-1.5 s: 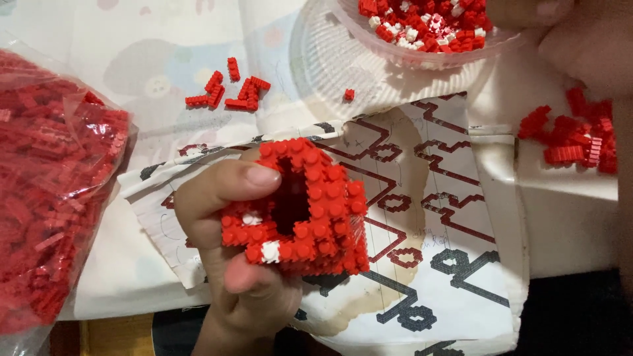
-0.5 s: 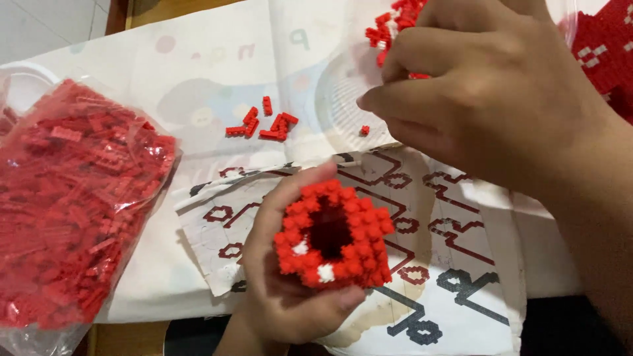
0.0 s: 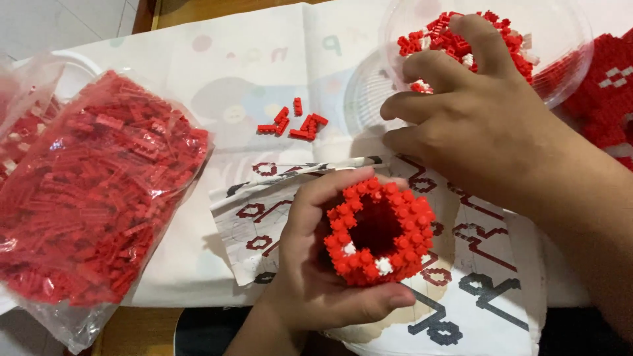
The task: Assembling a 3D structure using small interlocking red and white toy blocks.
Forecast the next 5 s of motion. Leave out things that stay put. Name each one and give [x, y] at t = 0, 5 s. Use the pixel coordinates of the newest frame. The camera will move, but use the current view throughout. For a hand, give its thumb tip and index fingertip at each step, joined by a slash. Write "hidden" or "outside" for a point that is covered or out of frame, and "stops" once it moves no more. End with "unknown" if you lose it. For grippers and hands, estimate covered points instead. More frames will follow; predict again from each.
hollow red and white block structure: [380, 232] [368, 199]
left hand: [406, 305]/[366, 173] [358, 230]/[336, 153]
right hand: [405, 123]/[404, 145] [398, 244]/[370, 173]

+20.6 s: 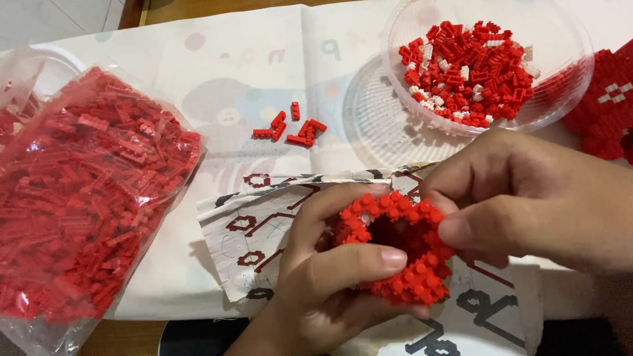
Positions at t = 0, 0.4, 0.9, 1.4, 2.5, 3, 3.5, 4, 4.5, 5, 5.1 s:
hollow red and white block structure: [396, 245] [393, 245] [393, 246] [395, 247] [402, 251] [409, 249] [410, 217] [450, 232] [443, 265] [423, 204] [458, 224]
left hand: [425, 309]/[391, 261] [422, 309]/[387, 261] [421, 308]/[390, 262] [419, 306]/[390, 258] [358, 293]/[367, 191] [386, 306]/[359, 185] [429, 277]/[383, 163] [470, 311]/[421, 181] [453, 336]/[434, 221] [423, 265]/[389, 202] [453, 294]/[416, 226]
right hand: [441, 234]/[489, 245] [430, 224]/[479, 253] [431, 234]/[485, 249] [445, 212]/[474, 246] [452, 301]/[372, 171] [452, 309]/[378, 211] [444, 273]/[398, 196] [479, 282]/[442, 205] [445, 325]/[434, 216] [440, 324]/[429, 171] [452, 300]/[437, 164]

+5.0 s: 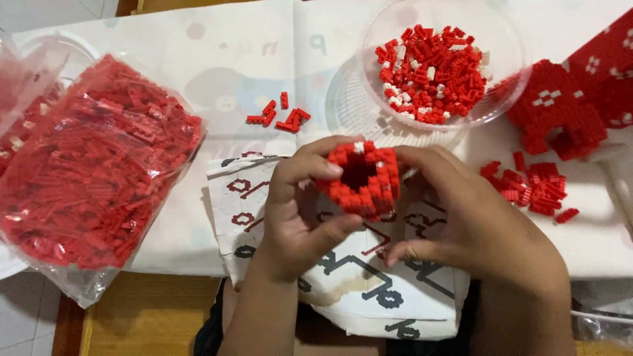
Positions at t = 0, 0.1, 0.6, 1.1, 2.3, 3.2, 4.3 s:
hollow red and white block structure: [360, 178] [377, 191] [330, 172] [378, 203] [344, 196] [339, 185] [343, 190]
left hand: [358, 220]/[336, 176] [371, 236]/[349, 191] [329, 211]/[297, 164] [374, 255]/[352, 213] [356, 233]/[312, 216] [344, 219]/[328, 210] [351, 229]/[314, 195]
right hand: [384, 271]/[384, 154] [398, 256]/[392, 148] [384, 228]/[381, 187] [404, 224]/[409, 202] [429, 221]/[432, 216] [431, 231]/[414, 208] [419, 221]/[412, 206]

